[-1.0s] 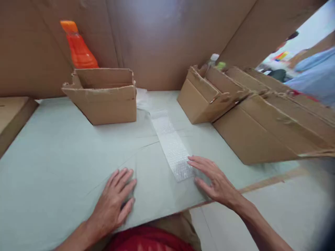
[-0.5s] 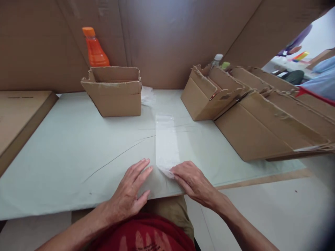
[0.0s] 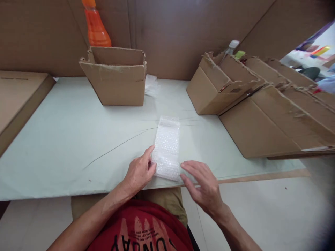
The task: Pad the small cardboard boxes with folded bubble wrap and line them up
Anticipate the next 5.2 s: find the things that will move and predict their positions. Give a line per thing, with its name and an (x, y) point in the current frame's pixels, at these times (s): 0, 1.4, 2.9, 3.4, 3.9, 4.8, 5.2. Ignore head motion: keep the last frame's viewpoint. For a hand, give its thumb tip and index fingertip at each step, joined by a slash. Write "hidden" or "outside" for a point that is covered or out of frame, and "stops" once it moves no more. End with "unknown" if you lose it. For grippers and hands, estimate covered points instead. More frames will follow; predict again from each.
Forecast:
long bubble wrap strip: (167, 149) (160, 153) (147, 161) (152, 156) (160, 150) (193, 132) (135, 103)
small cardboard box with red snack packets: (117, 78) (117, 78) (117, 78) (117, 78) (124, 76) (125, 130) (120, 134)
left hand: (153, 163)/(154, 146) (149, 162)/(154, 151) (144, 166)/(136, 143) (147, 162)/(140, 138) (114, 77)/(116, 48) (71, 152)/(86, 138) (71, 155)/(86, 147)
right hand: (183, 172)/(178, 166) (167, 177)/(163, 168) (156, 165)/(149, 155) (153, 161)/(147, 154) (162, 144)/(160, 145) (193, 130)/(191, 119) (121, 105)/(125, 103)

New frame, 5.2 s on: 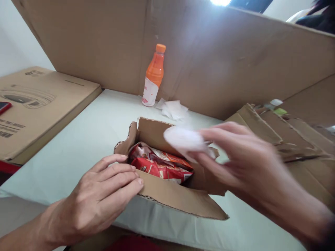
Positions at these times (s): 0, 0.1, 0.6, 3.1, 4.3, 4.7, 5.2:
long bubble wrap strip: (185, 142) (165, 140) (157, 146) (159, 104) stops
small cardboard box with red snack packets: (166, 172) (164, 170) (164, 167) (299, 209) (297, 203) stops
left hand: (123, 187)/(143, 184) (122, 188)/(142, 187) (125, 186)/(142, 184) (258, 220)/(256, 189) outside outside outside
right hand: (183, 147)/(183, 144) (168, 143)/(171, 145) (165, 153)/(163, 155) unknown

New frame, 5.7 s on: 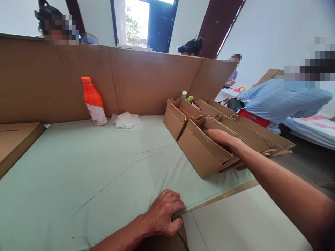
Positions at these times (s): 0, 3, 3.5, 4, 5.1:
flat bubble wrap sheet: hidden hidden hidden (248, 118) (136, 120)
left hand: (179, 224)/(187, 213) (118, 135)/(117, 131) (119, 136)/(117, 134) (131, 136)/(131, 132) (139, 125)/(138, 116)
right hand: (204, 125)/(205, 134) (213, 113)/(212, 115) (227, 136)/(226, 133) (246, 109)/(245, 110) (199, 116)/(195, 117)

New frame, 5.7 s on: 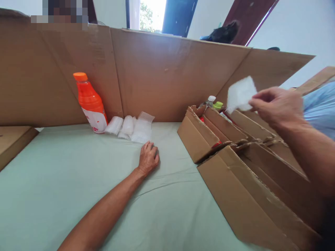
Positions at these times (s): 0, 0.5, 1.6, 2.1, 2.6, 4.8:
small folded bubble wrap piece: (241, 95) (132, 125) (136, 124) stops
left hand: (155, 155)/(158, 151) (155, 155)/(157, 152) (154, 155)/(156, 153) (154, 155)/(156, 153) (153, 155)/(156, 153) (148, 194)/(142, 178)
right hand: (247, 100)/(246, 98) (139, 127)/(136, 121) unknown

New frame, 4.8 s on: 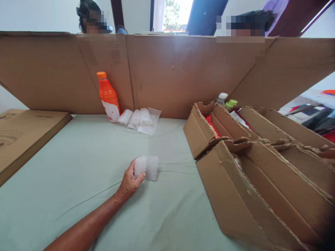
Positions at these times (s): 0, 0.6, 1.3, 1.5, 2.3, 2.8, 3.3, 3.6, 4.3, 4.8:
small cardboard box with red snack packets: (251, 199) (251, 199) (251, 199) (251, 199) (251, 199) (233, 193) (176, 207) (89, 213) (122, 181) (106, 162)
long bubble wrap strip: (147, 168) (132, 151) (118, 142) (117, 142) (124, 119) stops
folded bubble wrap pad: hidden (178, 95) (115, 113) (115, 113) hidden hidden hidden hidden hidden hidden
left hand: (144, 172)/(142, 161) (130, 154)/(130, 145) (116, 142)/(119, 139) (115, 141)/(121, 139) (120, 143)/(123, 139) (121, 144)/(123, 139) (105, 154)/(109, 145) (57, 192)/(70, 180) (94, 194)/(95, 169) (87, 172)/(86, 159)

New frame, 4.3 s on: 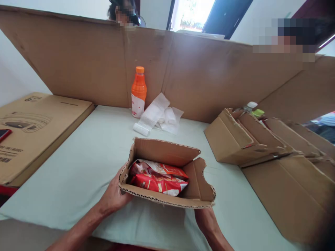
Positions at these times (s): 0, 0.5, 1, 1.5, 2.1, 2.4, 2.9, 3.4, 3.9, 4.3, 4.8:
small cardboard box with red snack packets: (165, 178) (148, 158) (144, 156) (141, 154) (142, 132) (140, 126) (138, 128) stops
long bubble wrap strip: (152, 114) (152, 114) (157, 113) (184, 168) (184, 168) (184, 168) (180, 172) (177, 196) (181, 196) (178, 196) (177, 201)
left hand: (137, 187)/(134, 164) (124, 165)/(120, 153) unknown
right hand: (190, 187)/(185, 177) (163, 136)/(161, 135) (169, 128)/(166, 130) (191, 182)/(186, 174) (158, 148)/(159, 138) (167, 145)/(166, 137) (192, 208)/(181, 201) (190, 214)/(184, 203) (174, 218)/(167, 214) (173, 220)/(167, 213) (171, 219)/(167, 210)

